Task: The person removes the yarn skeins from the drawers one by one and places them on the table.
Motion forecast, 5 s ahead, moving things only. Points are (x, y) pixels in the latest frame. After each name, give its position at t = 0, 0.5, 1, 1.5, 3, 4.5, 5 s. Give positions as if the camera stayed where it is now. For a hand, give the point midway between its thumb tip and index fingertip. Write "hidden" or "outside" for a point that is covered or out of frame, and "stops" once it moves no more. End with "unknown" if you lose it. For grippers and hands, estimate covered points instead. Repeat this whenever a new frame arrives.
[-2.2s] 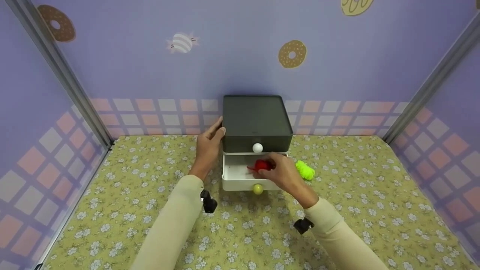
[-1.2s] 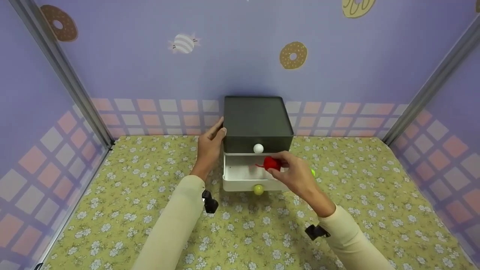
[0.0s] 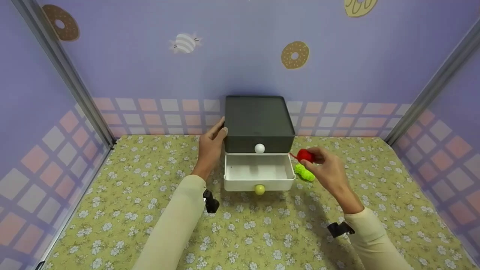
red yarn skein: (305, 156) (315, 156) (320, 162) (323, 168) (323, 173) stops
right hand: (301, 154) (311, 153) (317, 158) (319, 164) (313, 160) (264, 184) (258, 187)

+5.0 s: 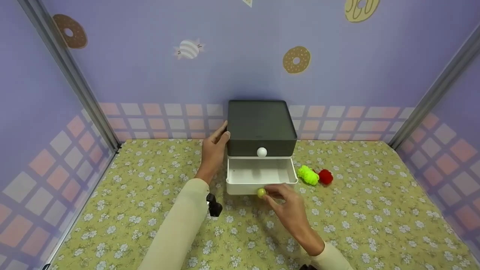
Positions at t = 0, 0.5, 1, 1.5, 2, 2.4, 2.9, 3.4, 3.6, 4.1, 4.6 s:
white drawer with olive knob: (262, 184) (262, 183) (261, 177) (260, 170) (259, 165) stops
right hand: (260, 190) (258, 189) (257, 182) (256, 172) (256, 167) (257, 165) (258, 165) (257, 172) (256, 174) stops

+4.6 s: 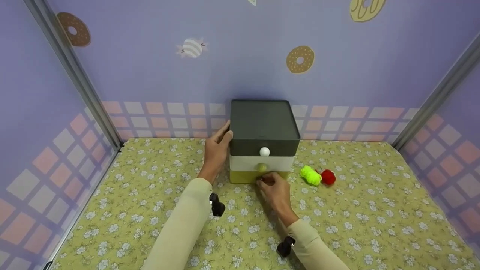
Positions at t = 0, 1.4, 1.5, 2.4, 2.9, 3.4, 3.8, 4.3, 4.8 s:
olive-yellow drawer with dark knob: (259, 177) (259, 178) (259, 178) (261, 188) (261, 193) stops
right hand: (257, 177) (257, 178) (257, 179) (259, 193) (258, 200) (258, 199) (263, 191) (263, 180) (262, 180)

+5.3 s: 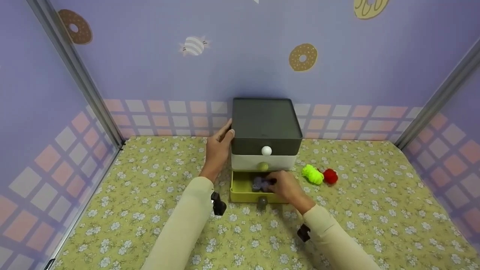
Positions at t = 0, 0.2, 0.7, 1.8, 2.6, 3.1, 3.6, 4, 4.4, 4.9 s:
lavender yarn skein: (262, 184) (262, 184) (261, 182) (280, 178) (319, 165) (336, 164) (343, 170) (345, 173) stops
right hand: (264, 180) (264, 180) (263, 179) (282, 177) (318, 165) (336, 164) (344, 170) stops

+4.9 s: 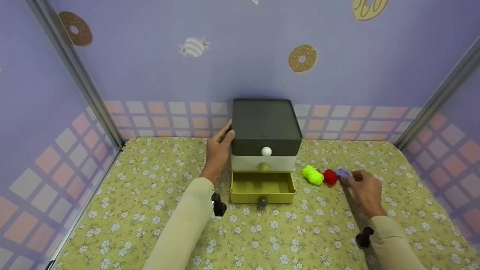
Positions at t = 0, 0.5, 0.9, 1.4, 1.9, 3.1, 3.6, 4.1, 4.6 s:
olive-yellow drawer with dark knob: (263, 194) (263, 194) (263, 194) (263, 194) (263, 194) (262, 192) (262, 191) (262, 186) (261, 180)
right hand: (345, 172) (337, 169) (320, 171) (305, 175) (293, 181) (262, 197) (261, 195) (261, 190) (260, 182)

